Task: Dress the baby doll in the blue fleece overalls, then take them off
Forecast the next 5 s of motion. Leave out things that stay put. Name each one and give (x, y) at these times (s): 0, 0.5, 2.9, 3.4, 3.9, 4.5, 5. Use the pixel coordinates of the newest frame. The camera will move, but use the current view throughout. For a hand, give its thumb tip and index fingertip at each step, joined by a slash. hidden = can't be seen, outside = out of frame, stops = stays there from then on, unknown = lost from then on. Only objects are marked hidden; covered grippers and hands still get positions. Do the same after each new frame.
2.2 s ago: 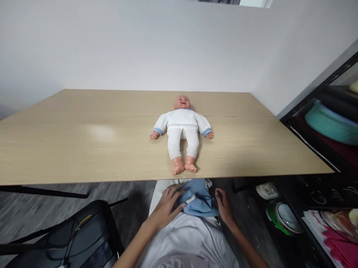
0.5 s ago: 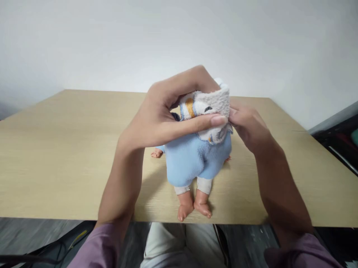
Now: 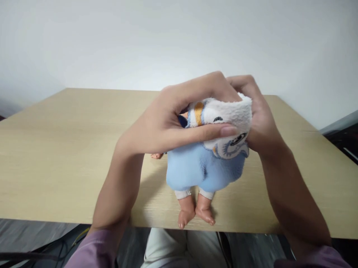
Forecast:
blue fleece overalls: (207, 147) (211, 146) (231, 137) (235, 156) (201, 198) (198, 182) (195, 191)
left hand: (234, 134)/(232, 114) (234, 138)/(211, 110) (212, 154)/(187, 140) (225, 210)/(209, 184) (201, 215)/(196, 200) (189, 182)/(188, 181) (180, 196)/(181, 189)
right hand: (214, 113)/(217, 94) (236, 144)/(229, 133) (253, 152)/(224, 145) (237, 187)/(223, 171) (209, 202)/(212, 198) (200, 180)/(202, 173) (196, 190)/(202, 191)

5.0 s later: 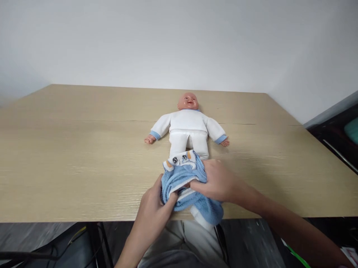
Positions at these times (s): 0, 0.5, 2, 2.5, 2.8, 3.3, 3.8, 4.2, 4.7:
blue fleece overalls: (189, 182) (184, 188) (183, 188) (187, 170) (190, 164) (196, 169) (201, 172) (202, 170) (202, 168)
left hand: (175, 188)/(176, 182) (172, 195)/(172, 193) (175, 194)/(172, 191) (167, 172)/(165, 162) (169, 166)/(167, 164) (173, 154)/(174, 144) (204, 168)/(211, 161) (201, 175)/(206, 169) (202, 175)/(213, 162)
right hand: (190, 181)/(196, 181) (187, 185)/(185, 171) (185, 187)/(185, 172) (188, 176)/(184, 169) (190, 172)/(184, 149) (206, 163)/(196, 152) (214, 179)/(203, 172) (213, 153)/(205, 160) (214, 159)/(205, 162)

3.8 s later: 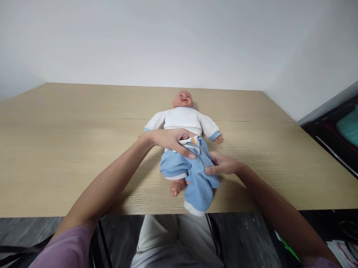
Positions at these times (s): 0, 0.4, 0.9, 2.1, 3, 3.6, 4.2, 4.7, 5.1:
blue fleece overalls: (191, 168) (193, 166) (193, 164) (192, 155) (196, 181) (195, 168) (190, 163) (186, 157) (184, 160)
left hand: (193, 163)/(201, 157) (190, 170)/(196, 165) (191, 171)/(203, 158) (199, 165)/(207, 155) (190, 180)/(198, 164) (193, 179)/(194, 155) (184, 166)/(179, 155) (173, 153)/(169, 149) (167, 151)/(167, 154)
right hand: (204, 174)/(195, 168) (203, 149)/(197, 157) (205, 156)/(197, 159) (202, 152)/(196, 143) (205, 190)/(208, 191) (198, 180)/(208, 165) (204, 165)/(212, 164) (201, 140)/(200, 145) (201, 146)/(196, 149)

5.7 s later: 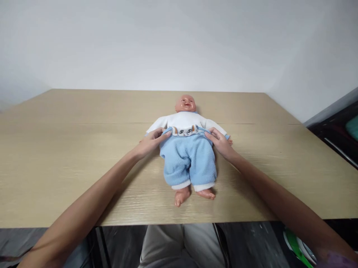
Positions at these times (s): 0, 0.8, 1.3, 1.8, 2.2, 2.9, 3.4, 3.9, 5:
right hand: (203, 133)/(205, 136) (198, 124)/(203, 131) (204, 136)/(205, 141) (204, 134)/(199, 134) (203, 136)/(200, 136) (205, 129)/(207, 134) (204, 132)/(202, 134) (206, 129)/(204, 133) (159, 125)/(154, 121)

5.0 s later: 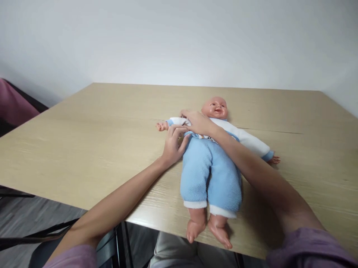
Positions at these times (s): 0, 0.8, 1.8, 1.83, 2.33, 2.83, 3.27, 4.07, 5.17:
right hand: (184, 125)/(179, 120) (192, 123)/(185, 121) (199, 127)/(204, 125) (199, 127)/(205, 125) (201, 127)/(205, 124) (201, 127)/(205, 123) (204, 125)/(212, 122) (239, 137)/(242, 132) (266, 134)/(268, 128)

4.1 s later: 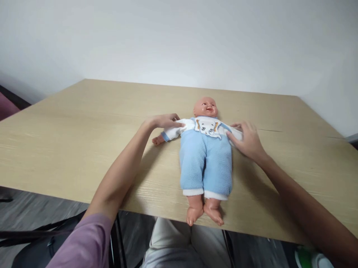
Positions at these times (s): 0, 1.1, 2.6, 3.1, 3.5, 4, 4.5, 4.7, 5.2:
left hand: (185, 126)/(180, 122) (226, 128)/(227, 126) (223, 123)/(216, 125) (217, 118)/(213, 120) (214, 120)/(215, 117) (219, 118)/(216, 117) (188, 128)/(185, 126) (184, 132)/(182, 135) (185, 130)/(181, 135)
right hand: (228, 133)/(230, 129) (250, 130)/(252, 125) unknown

